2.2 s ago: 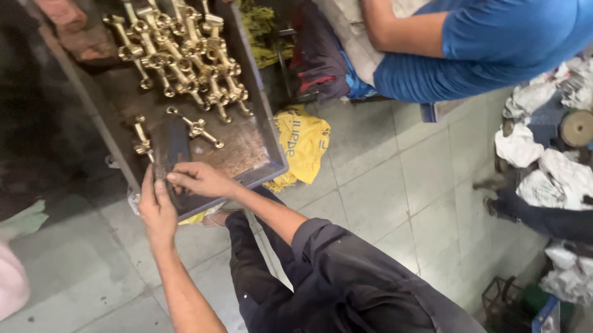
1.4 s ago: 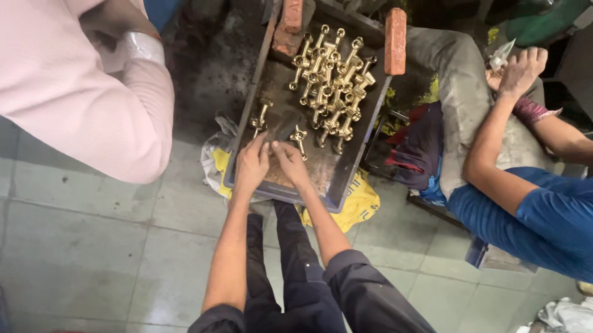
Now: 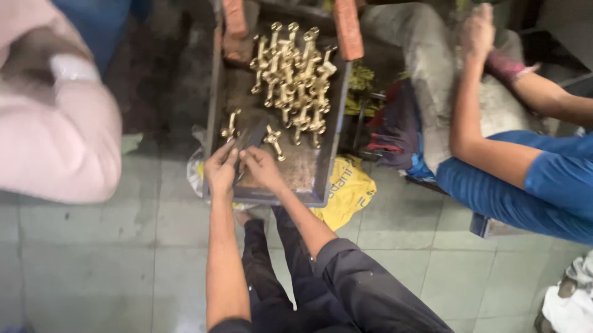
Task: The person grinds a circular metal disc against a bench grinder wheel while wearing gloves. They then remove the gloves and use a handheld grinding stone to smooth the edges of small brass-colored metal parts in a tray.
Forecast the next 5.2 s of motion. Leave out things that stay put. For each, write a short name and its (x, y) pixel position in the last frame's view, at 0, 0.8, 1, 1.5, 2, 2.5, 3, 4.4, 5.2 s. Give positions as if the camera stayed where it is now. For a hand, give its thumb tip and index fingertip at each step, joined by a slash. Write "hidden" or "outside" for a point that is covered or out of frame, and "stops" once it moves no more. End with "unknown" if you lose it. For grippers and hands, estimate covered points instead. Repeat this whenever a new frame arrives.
dark round abrasive wheel with blue label: (246, 143) (256, 138) (256, 140) (253, 138) (250, 137) (253, 137) (248, 138) (259, 130) (256, 126)
left hand: (236, 150)/(233, 141) (249, 155)/(246, 143) (251, 156)/(247, 143) (246, 151)/(242, 137) (240, 148)/(238, 133) (244, 149)/(241, 136) (239, 147)/(236, 135) (250, 147)/(247, 131) (249, 147)/(241, 120)
right hand: (241, 153)/(242, 162) (260, 155)/(252, 160) (262, 156)/(255, 161) (255, 157)/(254, 164) (254, 153)/(252, 161) (253, 151)/(251, 159) (252, 149)/(248, 157) (263, 149)/(258, 155) (257, 146)/(260, 154)

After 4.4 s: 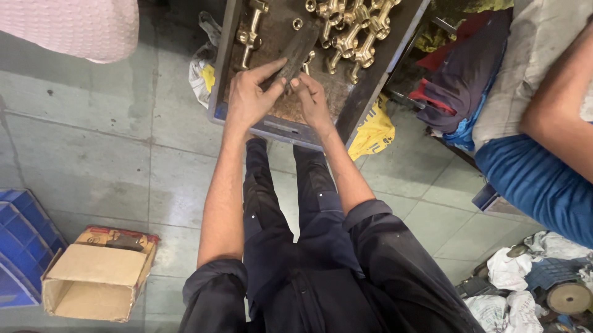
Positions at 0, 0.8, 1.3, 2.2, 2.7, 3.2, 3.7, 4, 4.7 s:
dark round abrasive wheel with blue label: (296, 56) (292, 48) (294, 44) (288, 52) (287, 44) (287, 39) (282, 40) (282, 38) (288, 43)
thin metal file: hidden hidden hidden hidden hidden hidden outside (375, 17) (344, 59)
left hand: (282, 82)/(281, 57) (279, 78)/(276, 37) (286, 74)/(281, 44) (288, 87)/(275, 64) (278, 69)/(264, 45) (285, 69)/(270, 44) (276, 64)/(263, 35) (285, 63)/(273, 38) (282, 64)/(276, 36)
right hand: (294, 81)/(286, 88) (287, 76)/(288, 86) (286, 73)/(283, 83) outside outside outside outside (338, 50)/(340, 33) (315, 66)/(315, 58)

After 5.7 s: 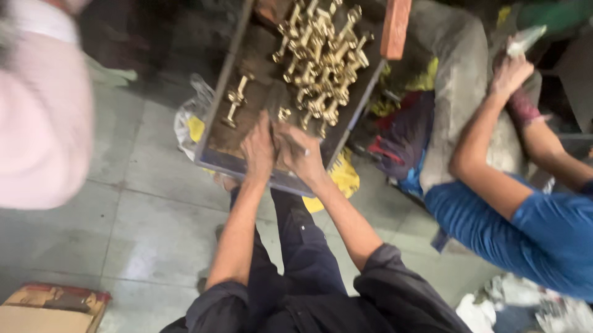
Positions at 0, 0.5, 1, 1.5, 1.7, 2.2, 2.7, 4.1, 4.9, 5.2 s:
dark round abrasive wheel with blue label: (274, 111) (271, 116) (266, 121) (269, 127) (268, 130) (276, 127) (277, 126) (203, 224) (218, 280) (235, 279)
thin metal file: (295, 144) (283, 134) (296, 129) (314, 149) (314, 155) (321, 158) (323, 156) (257, 233) (248, 284) (262, 281)
left hand: (269, 136)/(262, 111) (274, 126)/(266, 106) (283, 130)/(271, 108) (289, 136)/(277, 113) (293, 140)/(279, 117) (254, 162)/(255, 164) (263, 146)/(265, 141) (188, 252)/(177, 235) (195, 325)/(184, 309) (214, 327)/(202, 310)
right hand: (282, 142)/(277, 130) (272, 134)/(270, 126) (282, 135)/(281, 126) (315, 143)/(307, 143) (314, 152)/(307, 144) (323, 154)/(315, 150) (332, 159)/(323, 151) (260, 236)/(258, 235) (244, 284)/(239, 281) (257, 280)/(253, 275)

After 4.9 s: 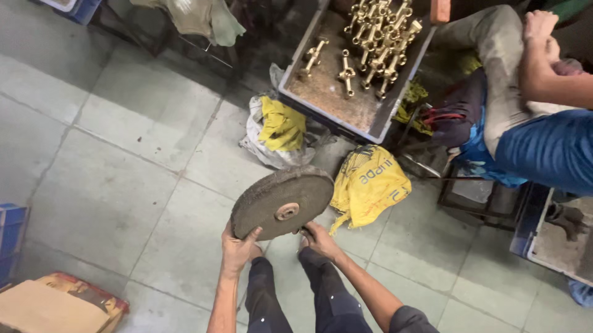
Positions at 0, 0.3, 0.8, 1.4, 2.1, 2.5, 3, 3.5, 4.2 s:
dark round abrasive wheel with blue label: (283, 203) (300, 206) (286, 211) (268, 192) (260, 189) (254, 194) (261, 195) (248, 193) (258, 200)
thin metal file: (307, 233) (321, 235) hidden hidden hidden hidden hidden hidden hidden
left hand: (260, 227)/(250, 211) (280, 231)/(269, 213) (265, 234)/(257, 219) (241, 210)/(233, 200) (241, 212)/(233, 205) (238, 217)/(229, 212) (244, 212)/(238, 208) (236, 211)/(229, 206) (239, 219)/(232, 214)
right hand: (303, 232)/(298, 228) (316, 233)/(312, 227) (298, 228)/(288, 222) (253, 192)/(253, 185) (259, 193)/(255, 191) (254, 198)/(250, 193) (256, 198)/(253, 191) (258, 197)/(253, 193) (253, 199)/(250, 194)

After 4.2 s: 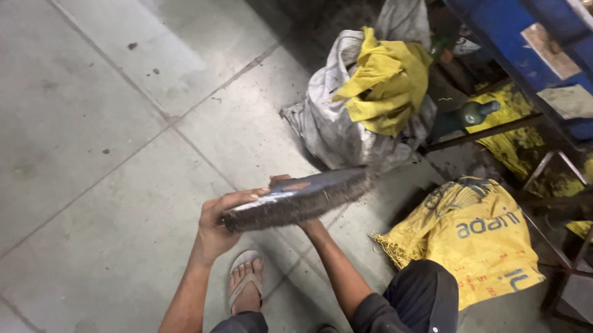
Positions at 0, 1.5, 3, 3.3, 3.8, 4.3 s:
dark round abrasive wheel with blue label: (296, 199) (298, 196) (246, 196) (248, 187) (253, 186) (251, 177)
left hand: (256, 219)/(249, 201) (260, 216)/(262, 195) (222, 200)/(217, 216) (264, 178)/(239, 161) (254, 181)/(238, 156) (229, 129)/(228, 145)
right hand: (277, 201)/(275, 191) (263, 203)/(260, 184) (255, 165)/(260, 175) (230, 125)/(240, 143) (238, 135)/(245, 140) (227, 112)/(234, 126)

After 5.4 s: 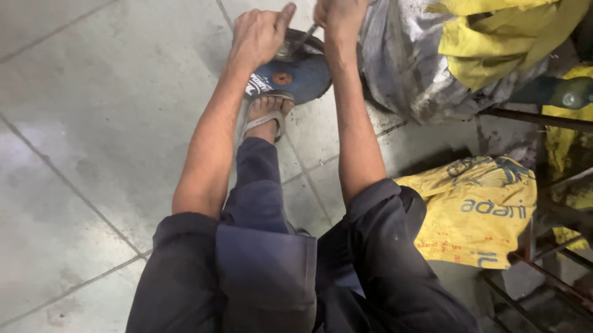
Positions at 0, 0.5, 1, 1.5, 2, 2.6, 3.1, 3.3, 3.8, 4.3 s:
dark round abrasive wheel with blue label: (285, 72) (297, 77) (306, 91) (287, 96) (286, 105) (282, 102) (280, 92) (268, 116) (274, 131) (299, 138)
thin metal file: hidden (407, 133) (360, 136) (329, 138) (329, 138) (329, 138) (329, 138) (329, 138) (329, 138) hidden
left hand: (292, 11)/(278, 32) (304, 68)/(297, 47) (306, 103)/(295, 75) (291, 111)/(282, 67) (298, 149)/(305, 114) (302, 134)/(308, 131) (302, 136)/(301, 136) (280, 153)/(284, 150) (295, 175)/(298, 173) (308, 161)/(316, 159)

